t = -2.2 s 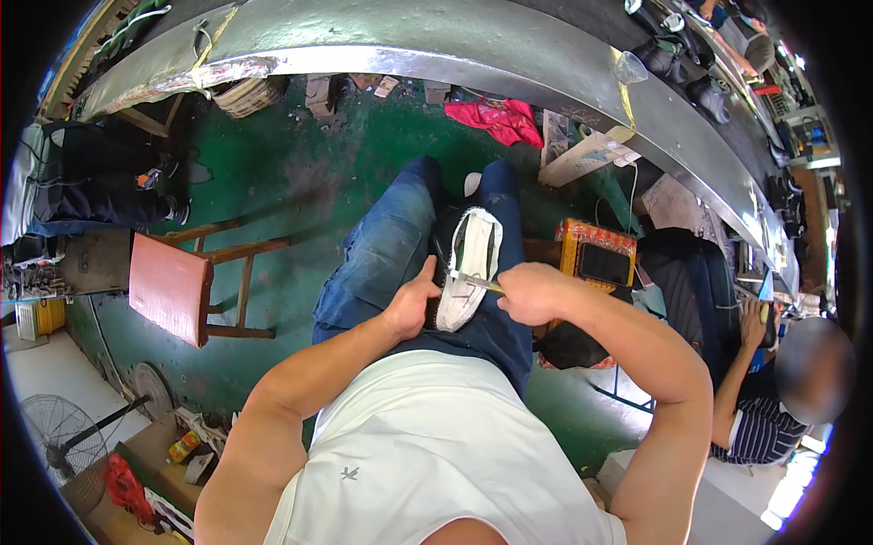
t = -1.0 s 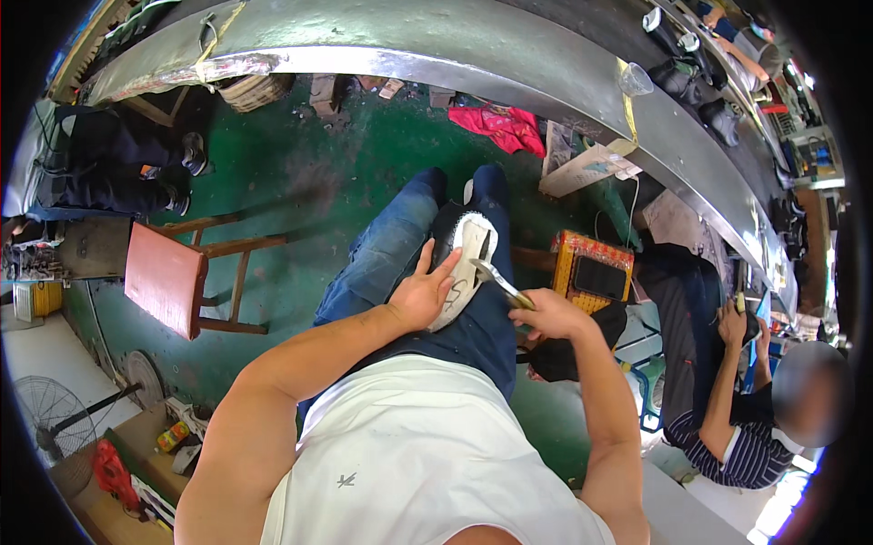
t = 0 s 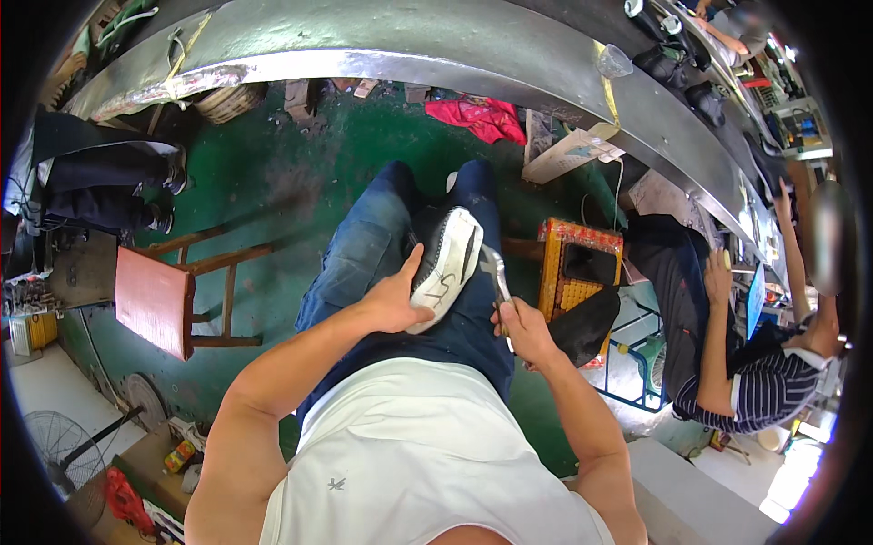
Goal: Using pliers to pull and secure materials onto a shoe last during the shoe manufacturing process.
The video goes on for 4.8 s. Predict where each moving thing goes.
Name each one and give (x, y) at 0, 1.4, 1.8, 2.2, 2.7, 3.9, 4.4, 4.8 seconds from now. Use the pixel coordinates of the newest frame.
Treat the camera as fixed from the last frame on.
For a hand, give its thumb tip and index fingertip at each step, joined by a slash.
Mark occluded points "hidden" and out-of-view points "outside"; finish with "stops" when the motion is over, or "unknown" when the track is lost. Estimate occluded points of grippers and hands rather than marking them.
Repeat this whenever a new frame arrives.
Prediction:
metal lasting pliers with yellow handles: (502, 289) (479, 285) (470, 290) (477, 274) (474, 277) (477, 278) (503, 296) (507, 299)
left hand: (426, 314)/(416, 251) (426, 266)/(428, 254) (443, 264)/(429, 239) (447, 264)/(431, 236) (444, 267)/(446, 227) (451, 298)/(426, 241) (455, 233)/(446, 236) (438, 211)/(446, 220)
right hand: (499, 306)/(497, 318) (491, 313)/(505, 307) (473, 321)/(478, 321) (477, 301)/(482, 301) (464, 300)/(464, 308) (482, 297)/(494, 302) (499, 312)/(489, 322) (497, 316)/(493, 318)

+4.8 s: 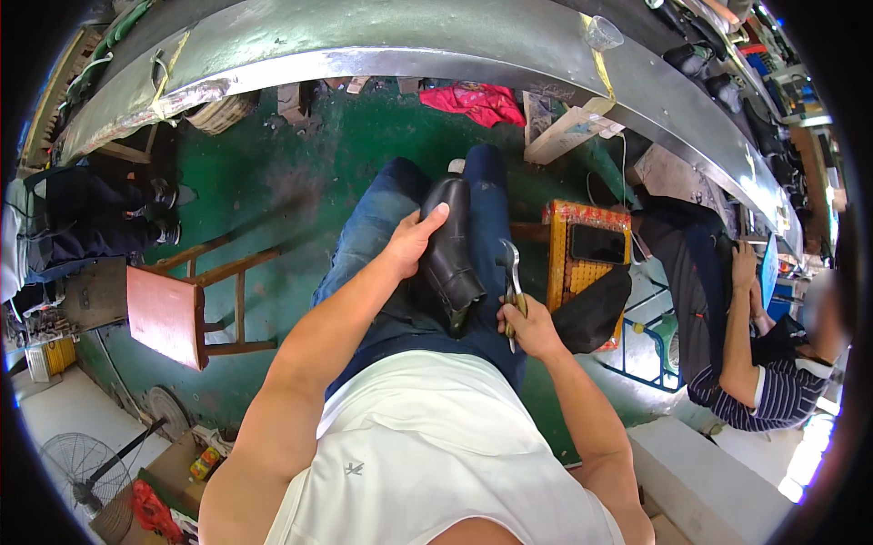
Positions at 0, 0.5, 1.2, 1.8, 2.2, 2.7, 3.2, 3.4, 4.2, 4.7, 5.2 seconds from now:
metal lasting pliers with yellow handles: (514, 286) (499, 311) (503, 339) (572, 349) (572, 179) outside outside outside outside (522, 248) (554, 353)
black ankle boot on a last: (449, 252) (437, 254) (445, 261) (432, 243) (439, 168) (424, 8) outside outside outside stops
black ankle boot on a last: hidden hidden hidden outside outside outside outside outside outside (438, 263) (461, 260)
left hand: (436, 202)/(446, 210) (428, 201)/(444, 219) (443, 216)/(425, 217) (407, 189)/(422, 188) (395, 89)/(439, 105) (437, 53)/(397, 16) outside outside outside (392, 291)/(379, 243) (513, 270)/(503, 221)
right hand: (505, 304)/(501, 306) (515, 336)/(517, 305) (537, 386)/(545, 368) (554, 354)/(553, 343) (490, 234)/(496, 213) (479, 54)/(470, 65) outside outside outside (513, 303)/(506, 302) (544, 332)/(540, 325)

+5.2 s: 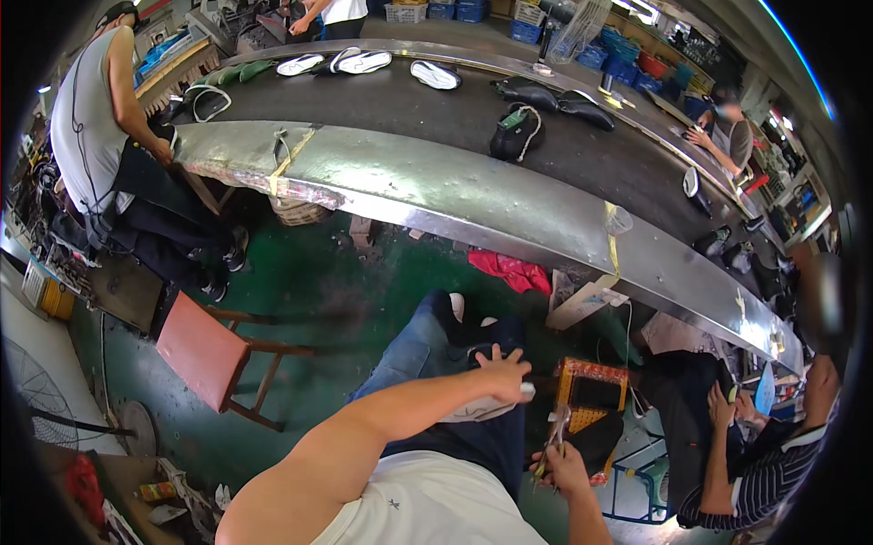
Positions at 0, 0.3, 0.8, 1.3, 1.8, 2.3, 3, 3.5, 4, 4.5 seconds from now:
metal lasting pliers with yellow handles: (555, 439) (540, 412) (476, 390) (463, 386) (486, 378) (489, 375) (478, 448) stops
black ankle boot on a last: (484, 392) (456, 389) (439, 384) (438, 383) (451, 393) (455, 390) (468, 370) (474, 401) stops
left hand: (526, 402)/(523, 366) (478, 355)/(483, 335) (440, 362)/(444, 333) (438, 355)/(440, 329) (465, 351)/(467, 338) (472, 341)/(471, 332) (460, 411)/(455, 347) (462, 438)/(455, 371) (437, 362)/(465, 372) (456, 348)/(472, 369)
right hand: (544, 453)/(541, 449) (527, 438)/(524, 427) (471, 416)/(465, 414) (458, 418)/(451, 412) (481, 397)/(485, 404) (486, 394)/(482, 396) (489, 381)/(469, 391) (484, 398)/(465, 398) (475, 404)/(458, 404) (484, 412)/(465, 418)

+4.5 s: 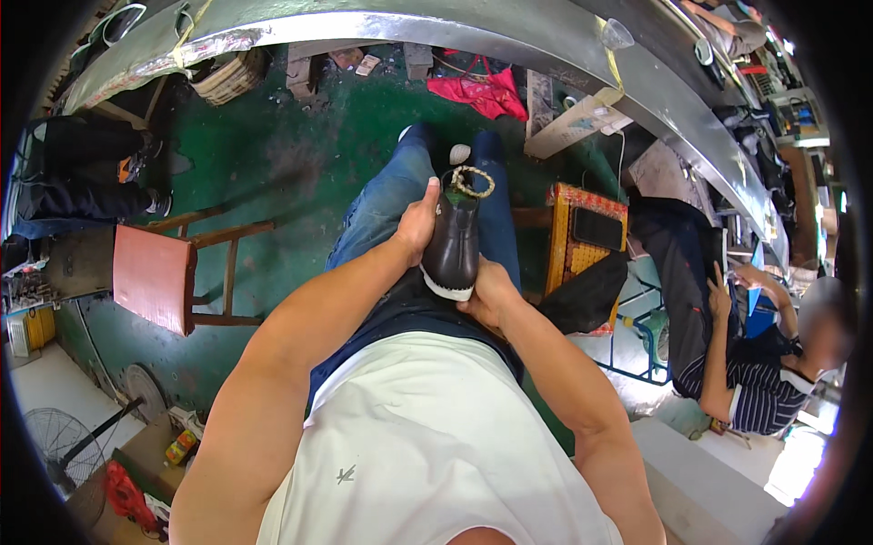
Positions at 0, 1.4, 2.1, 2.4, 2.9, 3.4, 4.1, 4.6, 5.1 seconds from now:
metal lasting pliers with yellow handles: (477, 308) (477, 308) (466, 309) (503, 315) (499, 295) (477, 268) (495, 248) (466, 240) (478, 225)
black ankle boot on a last: (453, 245) (463, 203) (445, 185) (437, 236) (458, 248) (457, 247) (466, 234) (453, 234) (452, 224)
left hand: (429, 180)/(452, 205) (441, 214)/(453, 189) (451, 189)/(431, 165) (448, 213)/(433, 223) (446, 272)/(434, 230) (451, 289)/(429, 229) (465, 280)/(434, 224) (414, 217)/(432, 220) (421, 209)/(425, 209)
right hand: (473, 256)/(452, 266) (460, 229)/(461, 170) (477, 330)/(488, 305) (525, 335)/(529, 311) (508, 331)/(504, 320) (500, 286)/(501, 273) (510, 282)/(521, 281) (485, 272)/(493, 265) (492, 251)/(494, 231)

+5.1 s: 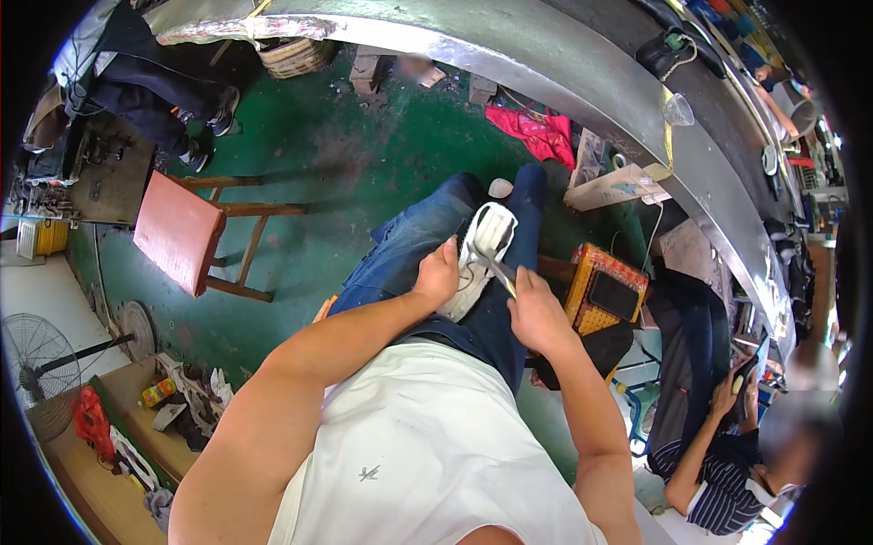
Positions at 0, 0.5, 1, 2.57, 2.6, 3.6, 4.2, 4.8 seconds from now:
metal lasting pliers with yellow handles: (499, 274) (513, 273) (505, 248) (529, 305) (526, 304) (532, 298) (506, 281) (512, 279)
black ankle boot on a last: (476, 260) (475, 264) (475, 264) (497, 266) (496, 268) (509, 271) (488, 255) (494, 257)
left hand: (450, 239)/(453, 239) (465, 264)/(471, 233) (472, 276)/(483, 242) (492, 273)/(495, 234) (487, 277)/(493, 238) (494, 277)/(485, 280) (486, 254)/(474, 228) (488, 258)/(491, 219)
right hand: (507, 297)/(514, 278) (517, 301)/(522, 301) (506, 261)/(518, 268) (514, 334)/(516, 332) (511, 335)/(514, 332) (529, 324)/(538, 326) (499, 301)/(508, 299) (503, 300)/(507, 301)

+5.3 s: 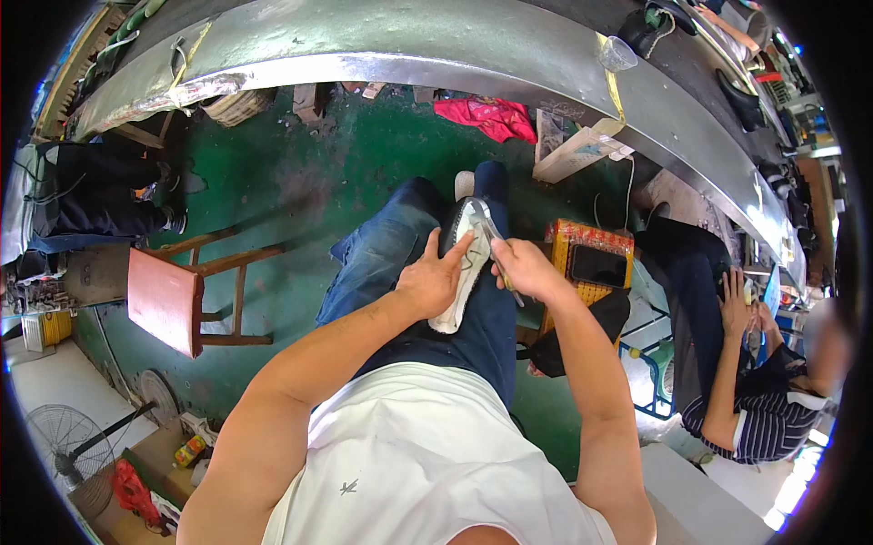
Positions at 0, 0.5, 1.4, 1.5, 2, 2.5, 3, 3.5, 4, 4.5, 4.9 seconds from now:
metal lasting pliers with yellow handles: (496, 247) (486, 261) (476, 323) (479, 326) (490, 291) (513, 310) (514, 309) (506, 307) (485, 334) stops
black ankle boot on a last: (460, 263) (458, 264) (454, 265) (459, 268) (463, 266) (437, 250) (433, 269) (437, 266) (446, 270) (540, 151) (666, 43)
left hand: (457, 268)/(461, 231) (461, 267)/(430, 228) (457, 271)/(431, 225) (459, 282)/(430, 233) (453, 303)/(428, 249) (426, 222)/(441, 226) (414, 227)/(435, 236) (420, 227)/(446, 245) (425, 228)/(454, 242) (420, 184)/(418, 159) (324, 232)/(324, 231)
right hand: (494, 242)/(496, 264) (487, 283)/(497, 290) (482, 340)/(494, 337) (486, 343)/(496, 345) (488, 320)/(496, 330) (513, 317)/(498, 330) (510, 315)/(499, 331) (493, 332)/(503, 340) (473, 273)/(473, 238) (583, 191)/(568, 156) (677, 39)/(669, 42)

